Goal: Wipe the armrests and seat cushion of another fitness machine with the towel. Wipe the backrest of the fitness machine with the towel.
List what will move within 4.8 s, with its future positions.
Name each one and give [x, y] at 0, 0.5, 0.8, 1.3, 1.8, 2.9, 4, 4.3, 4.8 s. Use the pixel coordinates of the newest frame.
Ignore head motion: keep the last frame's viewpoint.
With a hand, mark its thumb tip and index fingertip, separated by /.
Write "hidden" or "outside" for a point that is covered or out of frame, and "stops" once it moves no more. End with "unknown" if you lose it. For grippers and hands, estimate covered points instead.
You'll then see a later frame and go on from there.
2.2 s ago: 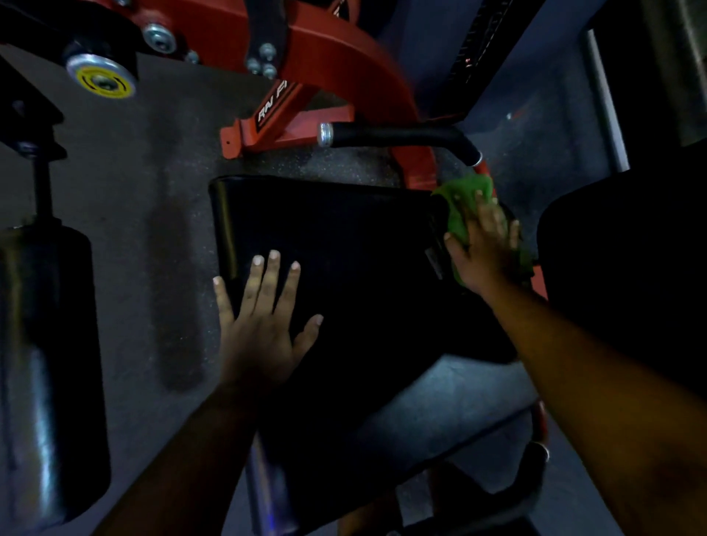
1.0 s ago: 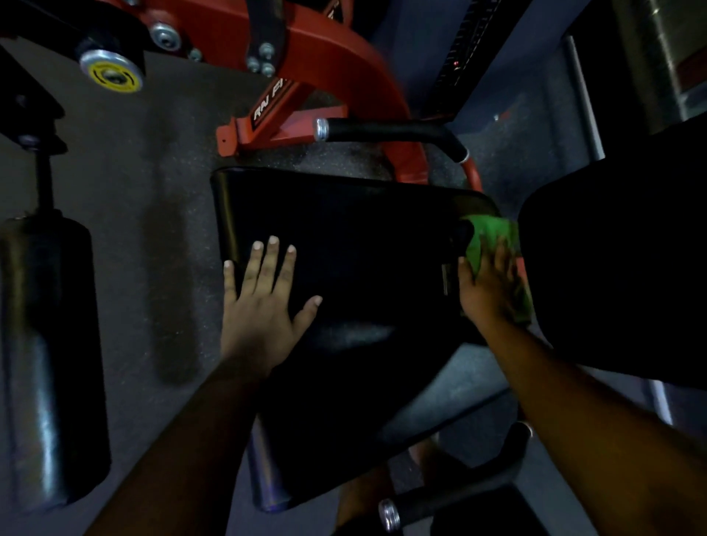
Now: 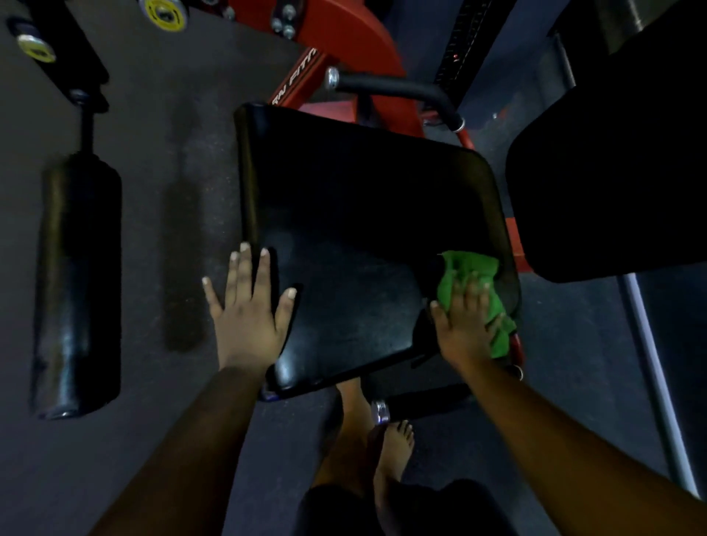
green and dark grey towel: [472, 301] [321, 308] [283, 239] [317, 398] [562, 524] outside outside outside outside
left hand: [288, 290]/[261, 254] [245, 320]/[217, 292] [227, 323]/[202, 293] [259, 414]/[265, 394] [506, 522]/[550, 472] outside outside outside/[706, 87] outside
right hand: [434, 300]/[459, 276] [297, 346]/[279, 305] [253, 276]/[245, 248] [292, 424]/[275, 381] outside outside outside outside outside

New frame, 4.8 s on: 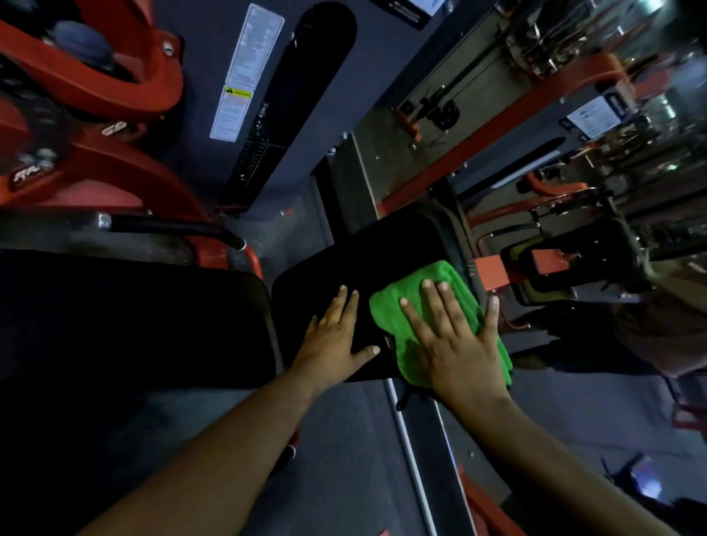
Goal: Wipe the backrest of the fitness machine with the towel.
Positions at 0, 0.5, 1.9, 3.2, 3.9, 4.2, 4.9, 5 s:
green and dark grey towel: [435, 325] [437, 316] [299, 338] [448, 299] [429, 249] [380, 252] [296, 297] [296, 311]
left hand: [378, 346]/[352, 290] [384, 350]/[357, 293] [296, 385]/[262, 344] [408, 366]/[381, 297] [397, 343]/[364, 279] [363, 353]/[326, 298] [302, 385]/[266, 343] [300, 389]/[263, 346]
right hand: [415, 344]/[411, 298] [409, 338]/[425, 282] [281, 361]/[270, 325] [429, 322]/[451, 263] [393, 251]/[413, 199] [343, 266]/[354, 215] [274, 313]/[268, 279] [275, 332]/[267, 296]

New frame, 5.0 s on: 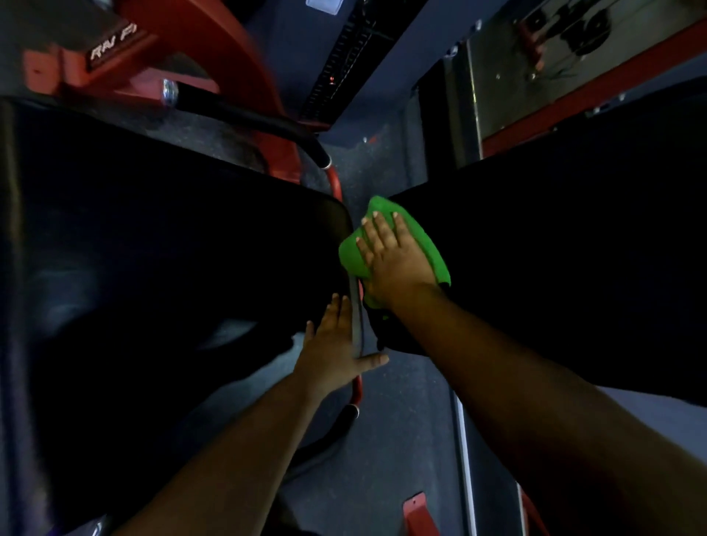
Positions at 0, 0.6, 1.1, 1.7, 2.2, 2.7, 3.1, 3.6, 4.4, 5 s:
green and dark grey towel: [393, 253] [476, 333] outside [524, 448] [213, 464] [152, 336] [164, 399] [182, 408] [333, 271] [279, 226]
left hand: [388, 353]/[346, 290] [449, 400]/[399, 304] [658, 399]/[547, 271] [502, 414]/[489, 342] [145, 469]/[94, 461] [44, 424]/outside [54, 435]/outside [87, 431]/[8, 398] [170, 336]/[132, 281] [172, 337]/[121, 276]
right hand: [363, 274]/[358, 227] [449, 362]/[439, 303] [688, 398]/[698, 313] [564, 454]/[637, 349] [245, 392]/[266, 334] [79, 357]/[89, 296] [131, 463]/[102, 417] [146, 469]/[121, 421] [310, 254]/[334, 238] [243, 214]/[263, 192]

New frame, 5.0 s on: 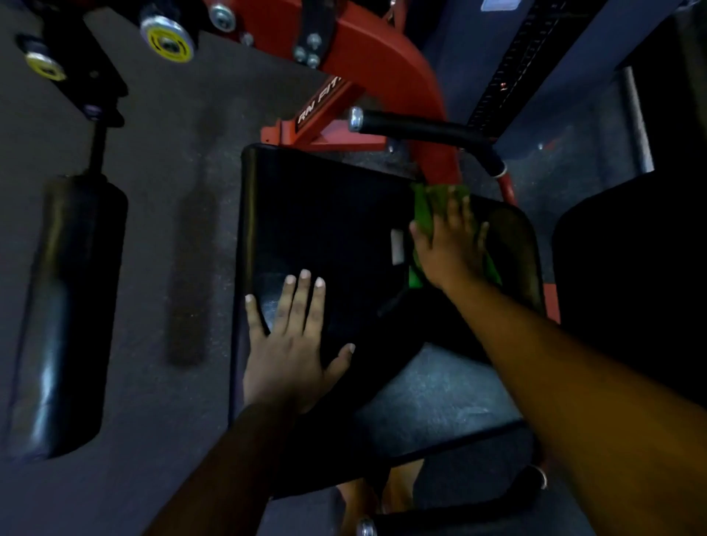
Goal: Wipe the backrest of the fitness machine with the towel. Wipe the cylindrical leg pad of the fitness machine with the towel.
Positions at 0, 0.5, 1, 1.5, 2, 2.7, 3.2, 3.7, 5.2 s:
green and dark grey towel: [450, 238] [366, 375] outside outside outside outside [3, 404] [26, 328] [36, 339]
left hand: [347, 341]/[313, 279] [310, 381]/[263, 327] outside unknown
right hand: [414, 225]/[433, 204] [344, 422]/[312, 379] outside outside outside outside/[15, 339] outside/[29, 353] [21, 306]/[48, 275] [27, 349]/[44, 316]

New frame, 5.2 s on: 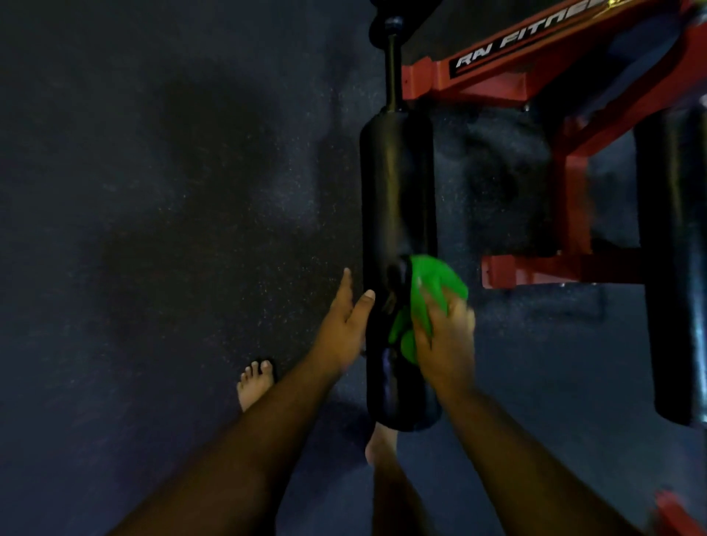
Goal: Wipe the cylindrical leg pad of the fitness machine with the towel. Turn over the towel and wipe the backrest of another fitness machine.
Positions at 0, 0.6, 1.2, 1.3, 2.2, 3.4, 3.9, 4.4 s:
green and dark grey towel: [426, 307] [394, 243] [395, 492] outside hidden hidden hidden hidden
left hand: [371, 292]/[349, 268] [358, 302]/[328, 279] [340, 528]/[303, 484] outside unknown
right hand: [418, 318]/[421, 282] [369, 269]/[359, 248] [374, 524]/[350, 488] outside unknown

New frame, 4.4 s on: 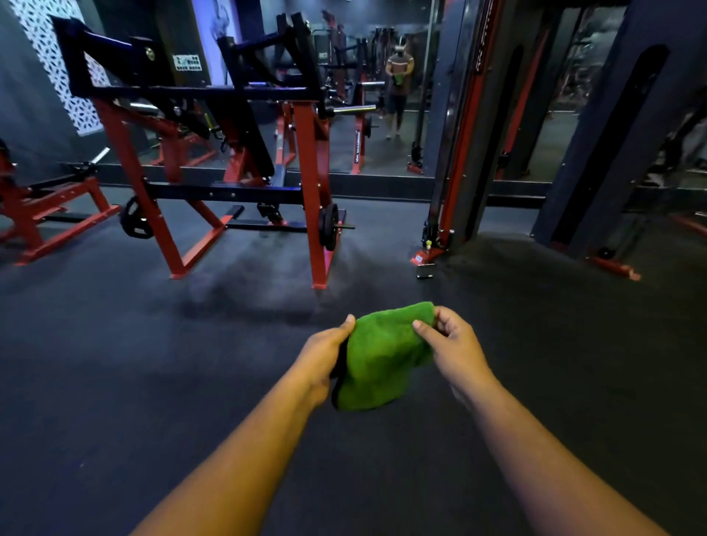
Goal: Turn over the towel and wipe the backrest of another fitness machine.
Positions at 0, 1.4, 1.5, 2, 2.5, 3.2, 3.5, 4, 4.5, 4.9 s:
green and dark grey towel: [379, 355] [413, 159] [412, 155] [413, 158] [402, 142] [382, 138] [373, 134] [346, 119] [322, 106] [300, 103]
left hand: [357, 322]/[368, 338] [384, 148]/[385, 152] [384, 140]/[385, 145] [390, 150]/[387, 148] [395, 136]/[394, 137] [378, 133]/[378, 131] [367, 131]/[365, 132] [339, 114]/[339, 117] [316, 103]/[314, 104] [294, 95]/[292, 97]
right hand: [416, 331]/[414, 322] [450, 149]/[450, 152] [446, 144]/[449, 146] [431, 154]/[432, 151] [403, 135]/[405, 133] [382, 131]/[382, 133] [371, 130]/[373, 131] [345, 115]/[343, 115] [315, 99]/[316, 99] [293, 98]/[292, 101]

